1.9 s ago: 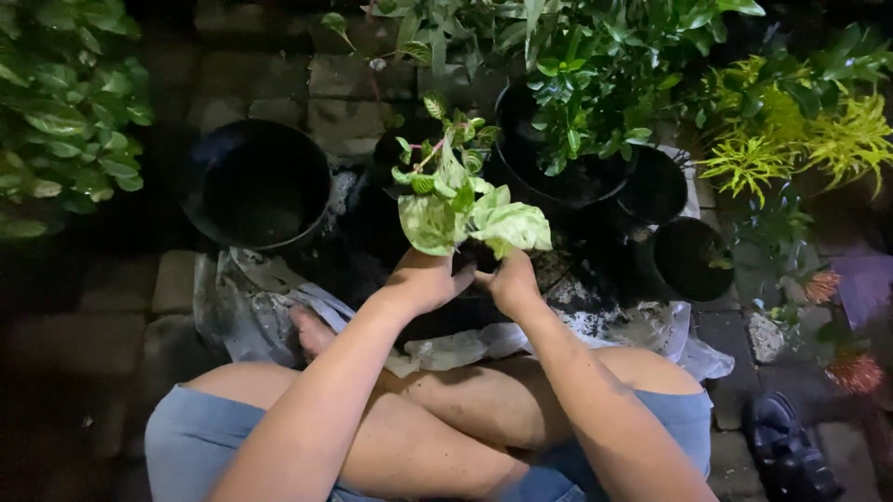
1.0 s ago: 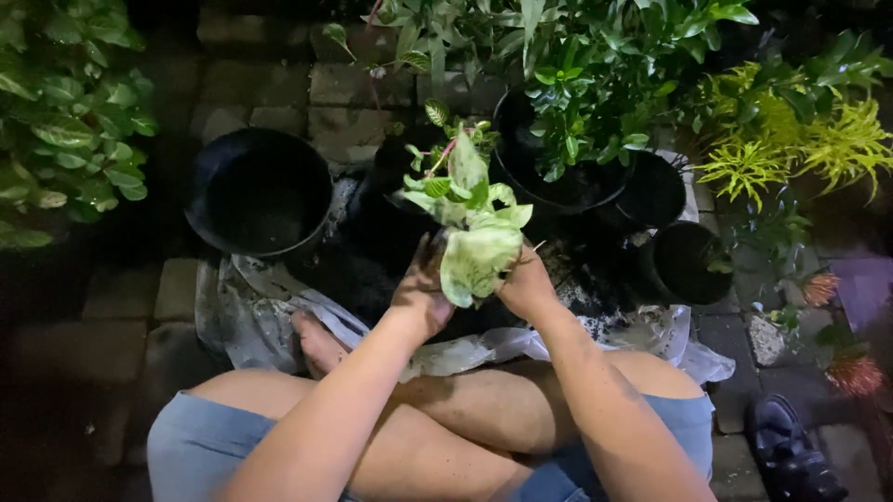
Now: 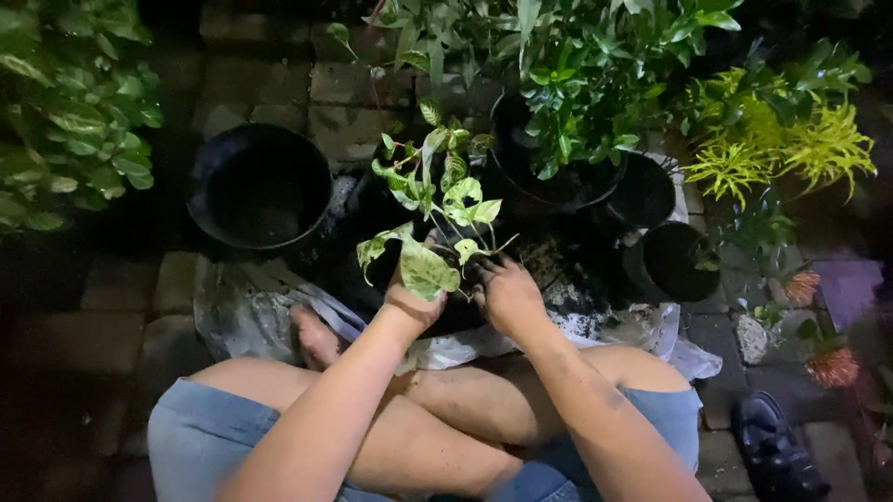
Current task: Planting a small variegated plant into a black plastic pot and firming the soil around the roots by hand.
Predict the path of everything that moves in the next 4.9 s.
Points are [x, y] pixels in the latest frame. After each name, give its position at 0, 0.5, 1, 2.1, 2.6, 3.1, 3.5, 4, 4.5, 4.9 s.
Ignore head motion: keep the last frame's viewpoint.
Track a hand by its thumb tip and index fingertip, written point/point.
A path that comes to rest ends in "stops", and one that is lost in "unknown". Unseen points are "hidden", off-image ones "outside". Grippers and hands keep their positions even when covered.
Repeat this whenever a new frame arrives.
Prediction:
small variegated plant: [440, 230] [435, 227] [432, 212] [432, 212] [432, 212] [432, 212] [430, 210] [423, 204] [463, 187] [459, 197]
small black plastic pot: [460, 284] [460, 284] [460, 284] [460, 284] [460, 284] [460, 284] [475, 271] [475, 265] [491, 259] [482, 264]
left hand: [452, 276]/[448, 271] [436, 274]/[432, 268] [435, 287]/[430, 278] [447, 302]/[449, 288] [446, 313]/[438, 293] [440, 296]/[440, 289] [445, 277]/[410, 266] [433, 271]/[416, 246] [448, 244]/[434, 231] [384, 268]/[382, 239]
right hand: [475, 291]/[478, 269] [468, 297]/[479, 295] [468, 301]/[470, 284] [469, 295]/[477, 256] [470, 290]/[473, 261] [488, 288]/[492, 266] [509, 239]/[542, 221] [513, 242]/[532, 232] [535, 248]/[553, 241] [526, 285]/[547, 284]

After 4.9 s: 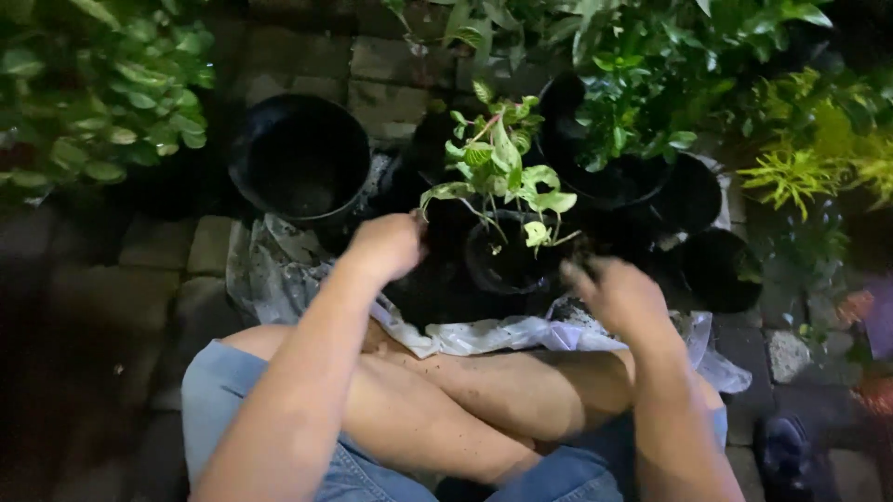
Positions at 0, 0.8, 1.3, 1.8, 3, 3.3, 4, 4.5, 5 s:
small variegated plant: [502, 184] [502, 184] [502, 184] [502, 184] [502, 184] [485, 174] [551, 191] [535, 191] [535, 191]
small black plastic pot: [512, 255] [512, 255] [512, 255] [512, 255] [512, 255] [510, 250] [597, 263] stops
white plastic sheet: [481, 336] [481, 336] [411, 314] [412, 335] [443, 344] stops
left hand: [419, 248]/[418, 219] [390, 237]/[386, 212] [382, 238]/[379, 212] [389, 244]/[389, 231] [460, 253]/[448, 242] [481, 242]/[471, 235] [559, 256]/[549, 247] [418, 245]/[408, 244] [419, 234]/[397, 209]
right hand: [563, 278]/[583, 279] [427, 350]/[432, 332] [440, 327]/[445, 312] [444, 364]/[438, 328] [570, 253]/[590, 248] [569, 241]/[579, 232] [649, 256]/[658, 253] [490, 305]/[486, 274] [419, 259]/[453, 236]

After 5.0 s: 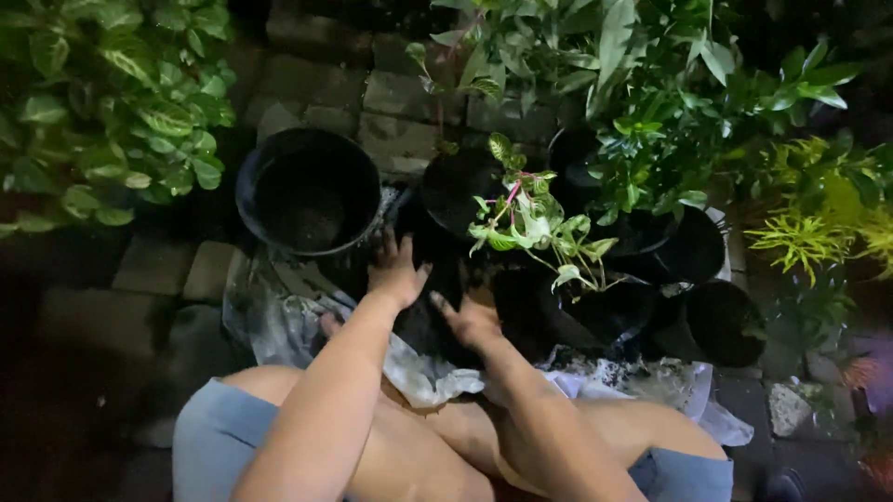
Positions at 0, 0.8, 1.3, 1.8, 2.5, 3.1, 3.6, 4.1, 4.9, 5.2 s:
left hand: [430, 269]/[408, 241] [413, 251]/[408, 248] [427, 261]/[424, 256] [427, 306]/[428, 266] [449, 296]/[440, 280] [498, 274]/[474, 274] [503, 302]/[490, 290] [499, 316]/[491, 296] [473, 337]/[464, 286] [466, 298]/[460, 262]
right hand: [429, 293]/[462, 270] [390, 277]/[392, 254] [428, 337]/[409, 313] [479, 348]/[501, 294] [465, 333]/[464, 295] [472, 312]/[487, 284] [586, 336]/[596, 304] [606, 308]/[628, 282] [509, 340]/[505, 311] [486, 356]/[498, 319]

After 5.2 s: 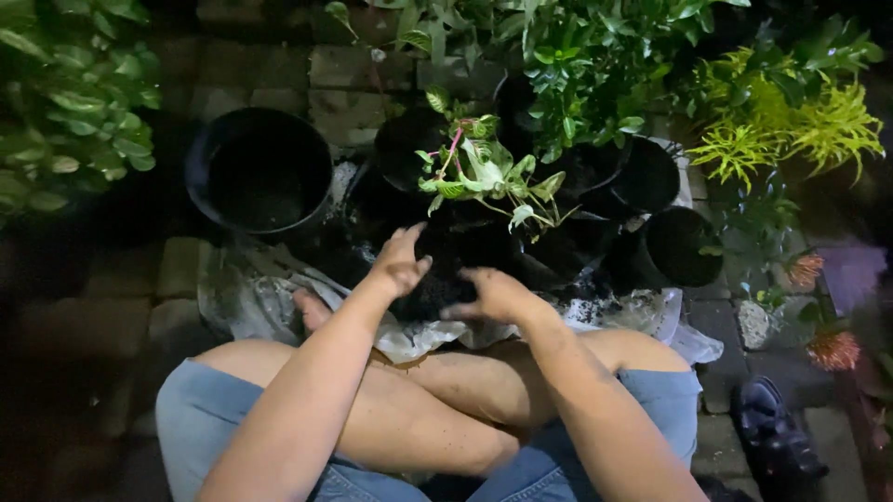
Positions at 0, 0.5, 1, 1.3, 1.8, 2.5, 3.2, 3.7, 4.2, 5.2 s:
white plastic sheet: [430, 337] [417, 333] [425, 313] [410, 338] [417, 342] [448, 338] stops
left hand: [430, 260]/[421, 227] [402, 249]/[396, 220] [405, 279]/[399, 247] [407, 291]/[397, 256] [401, 275]/[386, 243] [426, 238]/[400, 228] [451, 228]/[434, 222] [580, 230]/[575, 224] [578, 273]/[576, 253] [526, 261]/[516, 254]
right hand: [454, 312]/[465, 277] [451, 319]/[457, 318] [474, 317]/[470, 296] [449, 321]/[440, 301] [450, 336]/[449, 303] [421, 268]/[434, 244] [451, 242]/[462, 239] [574, 241]/[585, 227] stops

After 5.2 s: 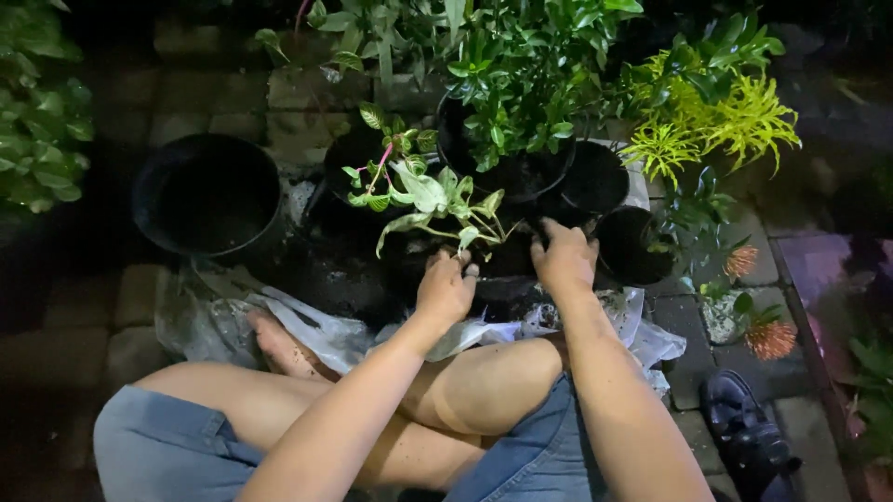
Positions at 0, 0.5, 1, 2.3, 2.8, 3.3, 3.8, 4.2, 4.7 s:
small variegated plant: [441, 204] [397, 182] [370, 177] [372, 248] [390, 235] [373, 220] [361, 181] [383, 175] [395, 175]
small black plastic pot: [502, 257] [419, 269] [398, 270] [386, 295] [396, 292] [405, 272] [408, 267] [415, 251] [426, 248]
left hand: [476, 269]/[468, 262] [370, 245]/[369, 244] [367, 253]/[350, 207] [379, 279]/[361, 270] [387, 286]/[374, 281] [386, 270]/[363, 267] [360, 253]/[357, 228] [373, 238]/[368, 211] [369, 236]/[368, 215]
right hand: [532, 246]/[542, 228] [476, 256]/[483, 250] [436, 259]/[445, 243] [413, 293]/[410, 250] [407, 295]/[411, 256] [433, 249]/[448, 232] [447, 240]/[452, 233] [457, 249]/[464, 247] [470, 230]/[484, 227]

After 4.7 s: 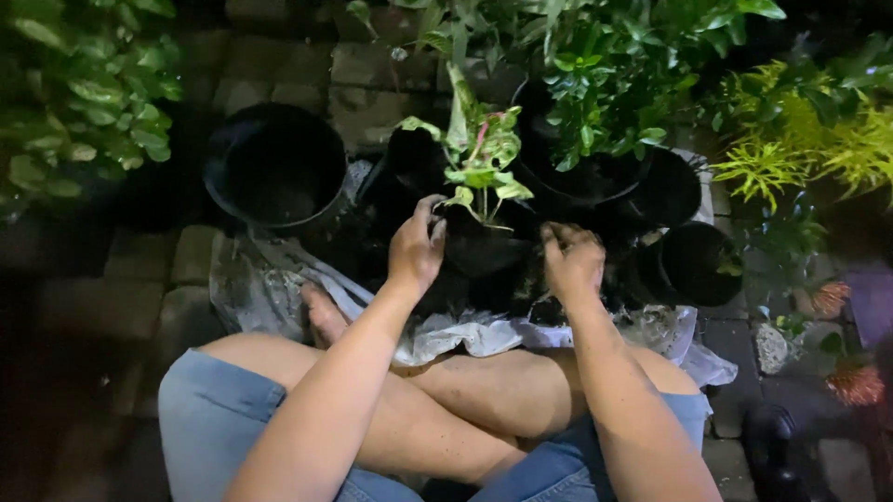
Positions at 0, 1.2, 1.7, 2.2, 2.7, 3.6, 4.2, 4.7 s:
small variegated plant: [474, 165] [472, 162] [472, 162] [472, 162] [472, 162] [472, 162] [484, 171] [482, 183]
left hand: [441, 225]/[441, 202] [365, 267]/[366, 265] [384, 261]/[386, 242] [438, 254]/[444, 217] [452, 274]/[461, 234] [454, 267]/[454, 224] [471, 254]/[457, 206] [480, 260]/[467, 215]
right hand: [541, 230]/[553, 228] [390, 309]/[388, 273] [423, 297]/[410, 289] [491, 270]/[500, 248] [501, 231]/[508, 205] [486, 254]/[500, 228] [493, 237]/[496, 206] [501, 232]/[502, 221]

